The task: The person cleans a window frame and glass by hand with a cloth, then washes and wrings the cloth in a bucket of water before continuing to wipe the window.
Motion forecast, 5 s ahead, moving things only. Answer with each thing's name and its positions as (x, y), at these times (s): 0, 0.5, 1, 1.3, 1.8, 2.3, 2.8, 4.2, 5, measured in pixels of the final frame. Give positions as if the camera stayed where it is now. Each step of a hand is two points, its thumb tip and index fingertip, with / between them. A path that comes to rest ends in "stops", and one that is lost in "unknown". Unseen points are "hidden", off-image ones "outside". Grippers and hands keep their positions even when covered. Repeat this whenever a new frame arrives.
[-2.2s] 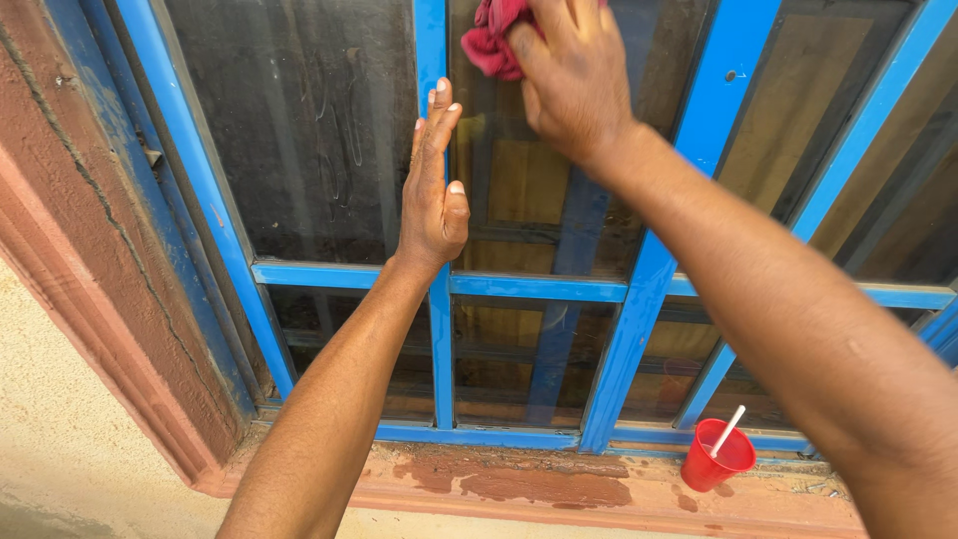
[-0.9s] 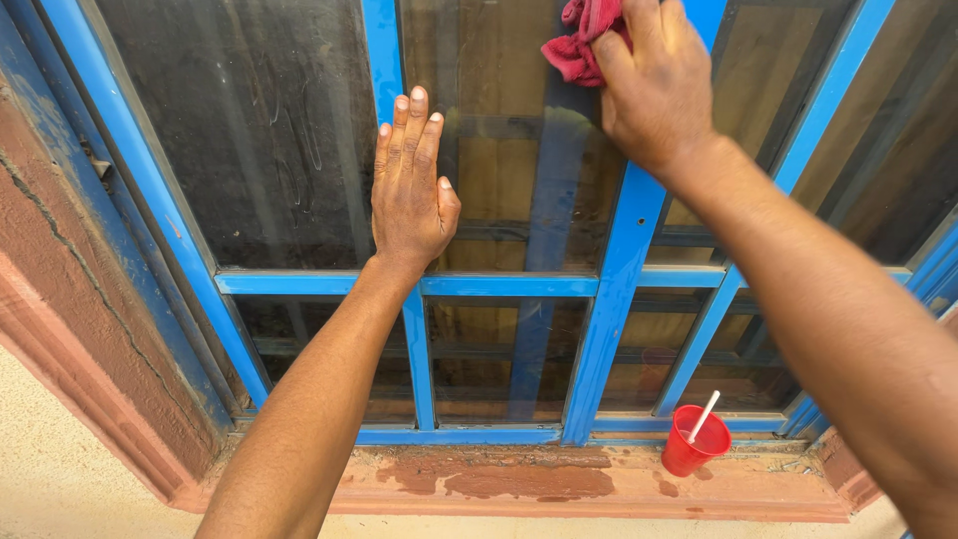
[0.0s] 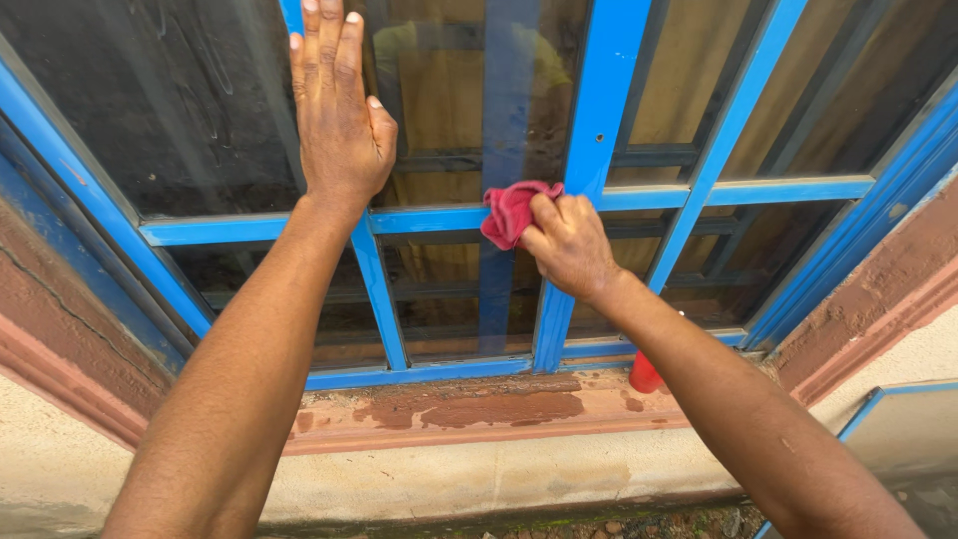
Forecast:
pinkish-red cloth: (513, 211) (614, 102) (597, 159) (573, 248) (584, 179) (567, 239) (557, 267) (557, 278) (385, 218)
left hand: (366, 101)/(354, 19) (418, 189)/(408, 132) (419, 232)/(397, 190) (418, 233)/(398, 196) (412, 234)/(394, 195) (411, 236)/(394, 196) (411, 235)/(397, 197) (407, 285)/(388, 243) (320, 286)/(310, 250)
right hand: (528, 230)/(531, 228) (599, 166)/(596, 135) (563, 207)/(563, 169) (543, 274)/(548, 241) (548, 197)/(583, 160) (543, 259)/(557, 225) (530, 279)/(538, 246) (531, 287)/(536, 256) (357, 237)/(343, 201)

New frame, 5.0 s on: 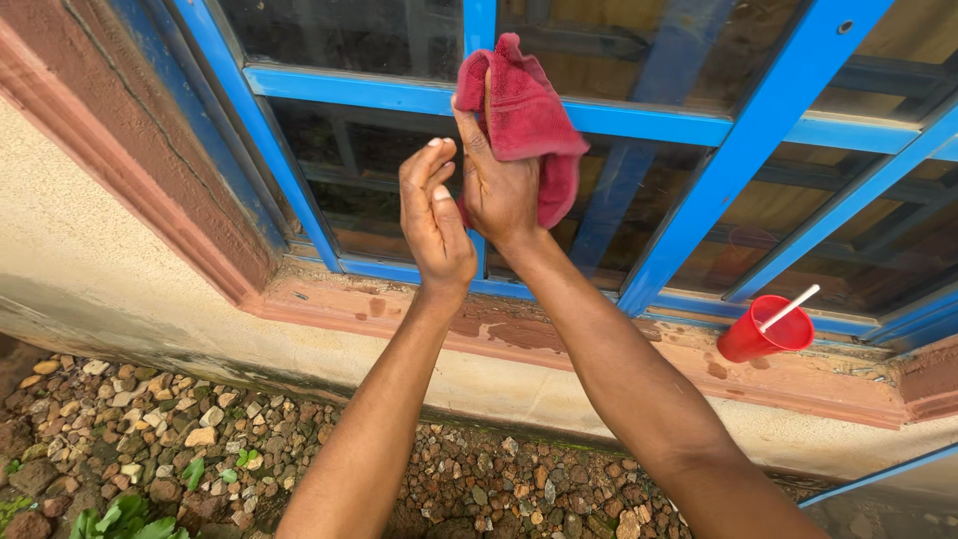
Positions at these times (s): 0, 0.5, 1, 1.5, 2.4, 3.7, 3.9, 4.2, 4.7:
pinkish-red cloth: (524, 123) (488, 132) (469, 248) (592, 160) (567, 270) (591, 327) (567, 318) (576, 326) (466, 262)
left hand: (439, 189)/(439, 144) (528, 168)/(505, 114) (506, 251)/(472, 242) (611, 208)/(612, 164) (539, 237)/(549, 220) (567, 330)/(564, 323) (558, 321)/(539, 301) (552, 319)/(538, 292) (508, 275)/(483, 257)
right hand: (486, 140)/(482, 92) (541, 135)/(503, 123) (728, 133)/(750, 74) (725, 134)/(746, 76) (627, 257)/(615, 233) (621, 293)/(630, 275) (592, 327)/(594, 303) (588, 290)/(588, 278) (688, 225)/(720, 184)

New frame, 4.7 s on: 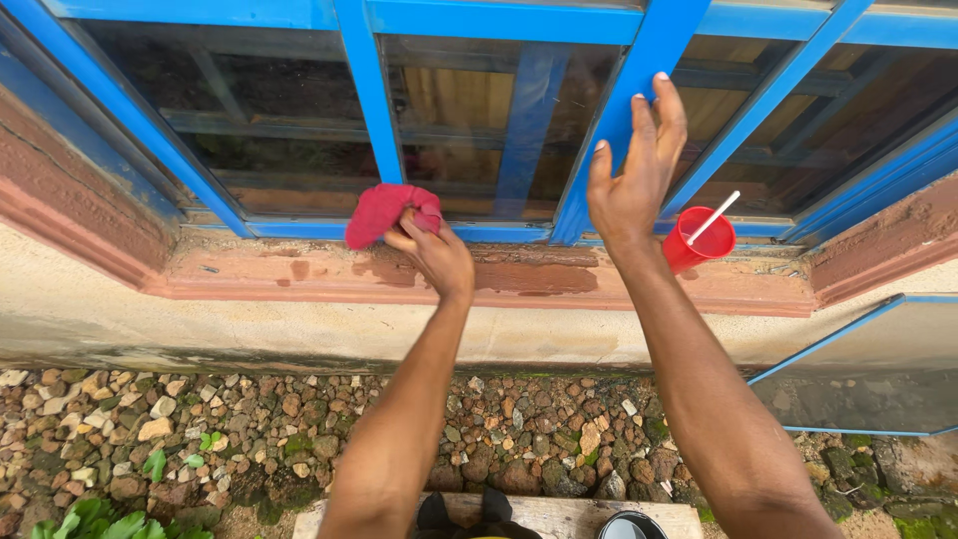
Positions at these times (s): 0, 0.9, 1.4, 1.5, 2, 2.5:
pinkish-red cloth: (389, 213) (463, 213) (573, 203) (583, 197) (600, 147) (603, 99)
left hand: (438, 222)/(407, 205) (482, 246)/(477, 230) (568, 242)/(578, 232) (569, 226)/(585, 216) (583, 182)/(609, 161) (593, 157)/(633, 108)
right hand: (608, 143)/(636, 93) (623, 168)/(628, 111) (619, 168)/(627, 113) (624, 165)/(628, 114) (663, 128)/(650, 108) (628, 161)/(620, 145)

